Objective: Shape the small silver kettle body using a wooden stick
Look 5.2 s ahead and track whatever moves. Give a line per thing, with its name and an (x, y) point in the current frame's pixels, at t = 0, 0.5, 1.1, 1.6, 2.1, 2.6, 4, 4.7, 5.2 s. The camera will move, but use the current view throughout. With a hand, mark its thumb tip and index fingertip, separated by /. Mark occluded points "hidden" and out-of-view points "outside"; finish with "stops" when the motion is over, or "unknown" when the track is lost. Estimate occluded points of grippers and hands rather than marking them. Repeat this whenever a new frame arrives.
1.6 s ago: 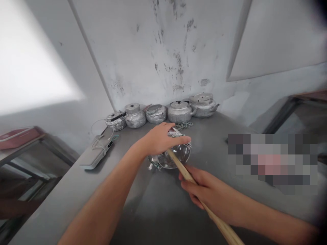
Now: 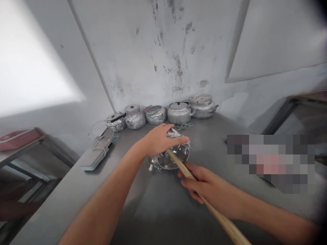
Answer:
wooden stick: (202, 197) (202, 196) (200, 194) (201, 194) (206, 191) (200, 181) (199, 185) stops
right hand: (183, 180)/(181, 181) (183, 180)/(181, 182) (178, 170)/(185, 185) (179, 173)/(187, 186) (181, 169)/(191, 184) (183, 167)/(184, 181) (183, 172)/(185, 185) (184, 170)/(189, 186) (184, 171)/(186, 185)

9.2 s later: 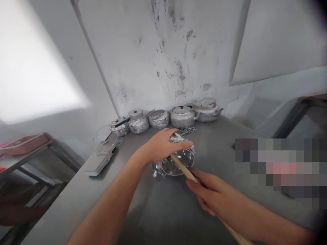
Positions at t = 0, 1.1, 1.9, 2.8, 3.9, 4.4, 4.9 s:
right hand: (188, 178)/(193, 195) (188, 176)/(195, 193) (188, 176)/(194, 192) (187, 180)/(194, 197) (188, 177)/(195, 195) (187, 179)/(191, 194) (191, 182)/(189, 182)

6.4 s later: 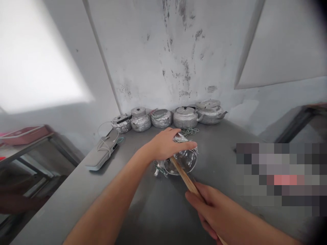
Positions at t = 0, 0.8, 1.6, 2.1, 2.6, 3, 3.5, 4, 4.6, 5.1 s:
wooden stick: (199, 197) (199, 197) (199, 196) (200, 196) (199, 199) (202, 197) (201, 198) (205, 192) (210, 189) (211, 189)
right hand: (189, 194)/(193, 210) (189, 189)/(194, 209) (190, 187)/(191, 205) (190, 185)/(191, 205) (185, 184)/(188, 203) (191, 181)/(189, 199) (194, 182)/(190, 203) (193, 190)/(198, 195) (213, 195)/(201, 192) (211, 202)/(201, 198)

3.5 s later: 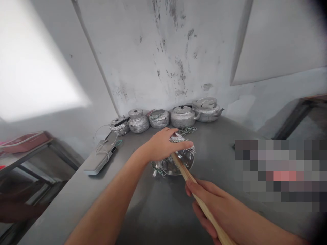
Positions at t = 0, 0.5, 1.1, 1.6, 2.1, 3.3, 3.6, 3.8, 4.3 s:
wooden stick: (198, 197) (203, 191) (208, 187) (209, 187) hidden (201, 195) (202, 194) (201, 194) (212, 193)
right hand: (191, 181)/(187, 203) (190, 189)/(196, 194) (211, 194)/(199, 191) (210, 201)/(199, 197) unknown

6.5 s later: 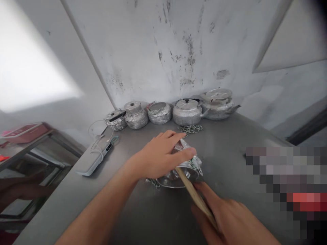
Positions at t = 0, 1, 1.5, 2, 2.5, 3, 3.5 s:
wooden stick: hidden (201, 217) (196, 213) (197, 214) (197, 215) (197, 213) (195, 210)
left hand: (197, 150)/(187, 134) (190, 148)/(184, 135) (200, 159)/(188, 136) (200, 158)/(187, 136) (201, 160)/(187, 136) stops

